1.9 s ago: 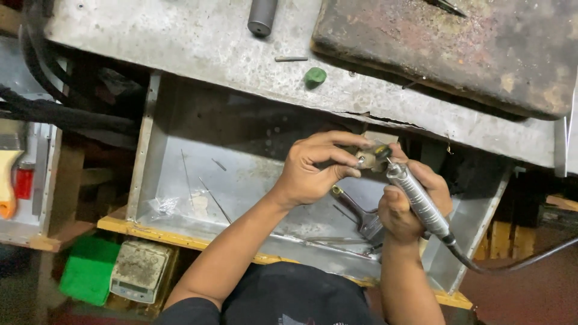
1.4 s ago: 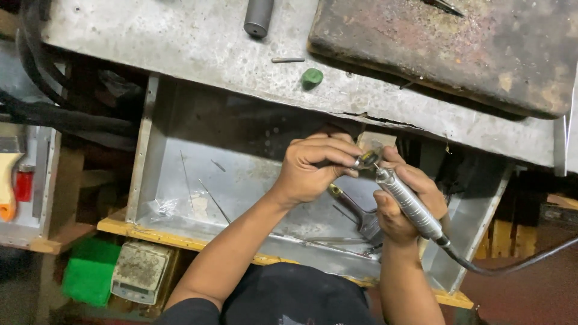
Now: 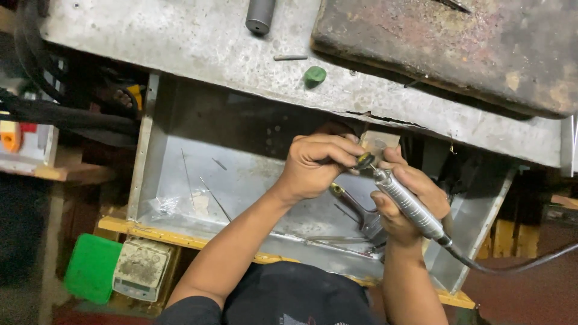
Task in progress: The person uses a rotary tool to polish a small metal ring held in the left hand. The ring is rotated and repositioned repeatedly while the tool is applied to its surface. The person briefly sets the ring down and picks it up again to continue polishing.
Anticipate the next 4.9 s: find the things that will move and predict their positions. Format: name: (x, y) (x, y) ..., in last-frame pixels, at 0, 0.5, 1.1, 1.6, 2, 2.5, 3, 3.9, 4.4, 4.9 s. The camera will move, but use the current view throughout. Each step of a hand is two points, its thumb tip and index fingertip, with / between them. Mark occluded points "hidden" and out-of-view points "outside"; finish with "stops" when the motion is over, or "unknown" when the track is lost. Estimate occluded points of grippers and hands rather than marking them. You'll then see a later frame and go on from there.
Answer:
silver rotary tool handpiece: (408, 203) (409, 201) (416, 200) (419, 200) (420, 204) (415, 207) (428, 206) (419, 208) stops
left hand: (368, 163)/(358, 168) (366, 162)/(356, 169) (364, 160)/(358, 168) (357, 161)/(351, 158) (364, 160)/(361, 161) (362, 159)/(354, 149) (363, 157)/(353, 150) (363, 155)/(353, 155) (363, 155)/(349, 156) (364, 159)/(351, 160)
right hand: (370, 193)/(394, 171) (371, 190)/(394, 171) (377, 187)/(401, 168) (384, 186)/(407, 167) (385, 189)/(406, 172) (377, 188)/(400, 172) (402, 189)/(418, 171) (386, 186)/(407, 171) (375, 192)/(396, 173) (384, 188)/(406, 171)

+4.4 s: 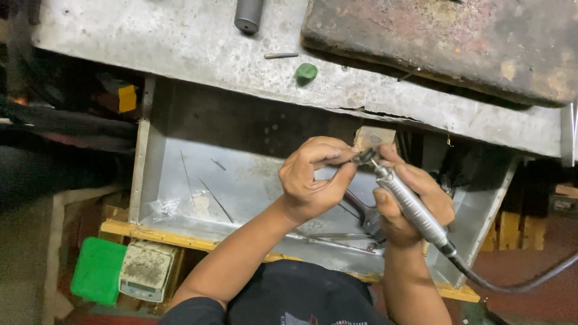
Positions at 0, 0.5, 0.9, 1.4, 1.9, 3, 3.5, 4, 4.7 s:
silver rotary tool handpiece: (412, 205) (414, 204) (413, 201) (407, 203) (396, 206) (399, 204) (391, 210) (392, 211) (407, 204)
right hand: (373, 188)/(394, 169) (381, 184)/(403, 167) (382, 182)/(405, 165) (374, 185)/(398, 170) (362, 189)/(387, 174) (364, 184)/(390, 170) (355, 191)/(379, 177) (354, 194)/(378, 178) (373, 187)/(397, 169)

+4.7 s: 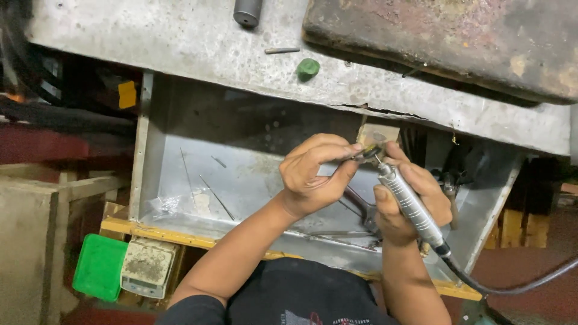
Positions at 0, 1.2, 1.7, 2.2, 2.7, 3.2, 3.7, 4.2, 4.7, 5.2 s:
silver rotary tool handpiece: (410, 204) (414, 204) (408, 204) (405, 204) (404, 204) (398, 207) (402, 204) (401, 206) (412, 204) (409, 206)
right hand: (375, 186)/(400, 168) (384, 180)/(405, 164) (376, 181)/(398, 167) (367, 185)/(392, 169) (367, 183)/(392, 166) (361, 189)/(387, 171) (367, 182)/(394, 166) (363, 184)/(390, 168) (381, 182)/(406, 168) (372, 186)/(396, 168)

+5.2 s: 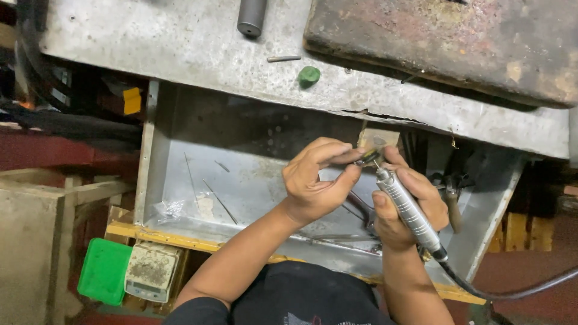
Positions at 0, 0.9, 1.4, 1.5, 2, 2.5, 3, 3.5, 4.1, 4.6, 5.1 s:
silver rotary tool handpiece: (409, 209) (402, 214) (394, 215) (396, 213) (395, 215) (404, 210) (409, 208) (399, 213) (412, 206) (411, 207) (408, 211)
left hand: (361, 154)/(352, 146) (357, 156)/(345, 150) (364, 157)/(345, 152) (365, 157)/(344, 152) (364, 157)/(343, 155) (363, 161)/(352, 155) (365, 161)/(360, 158) (365, 157)/(350, 146) (359, 157)/(355, 156) (363, 163)/(359, 159) (364, 156)/(355, 145)
right hand: (373, 189)/(396, 171) (362, 195)/(386, 179) (355, 198)/(380, 182) (359, 194)/(385, 177) (354, 194)/(382, 179) (368, 188)/(392, 173) (376, 185)/(400, 171) (360, 194)/(386, 176) (383, 186)/(406, 170) (379, 185)/(402, 171) (372, 191)/(396, 174)

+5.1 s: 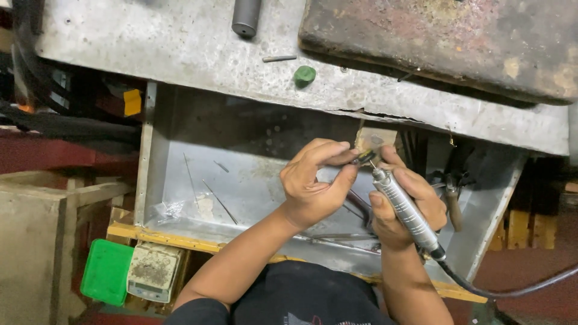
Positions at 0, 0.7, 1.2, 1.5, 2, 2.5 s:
small silver ring: (357, 160) (358, 157) (339, 88) stops
silver rotary tool handpiece: (406, 209) (412, 207) (430, 235) (405, 206) (388, 178) (378, 209)
left hand: (360, 155)/(351, 144) (359, 154)/(356, 159) (337, 93)/(331, 73) (260, 134)/(257, 121) (242, 109)/(208, 105) (357, 220)/(357, 203)
right hand: (370, 190)/(393, 172) (377, 189)/(398, 171) (417, 228)/(417, 215) (389, 193)/(394, 189) (407, 167)/(384, 171) (405, 207)/(378, 198)

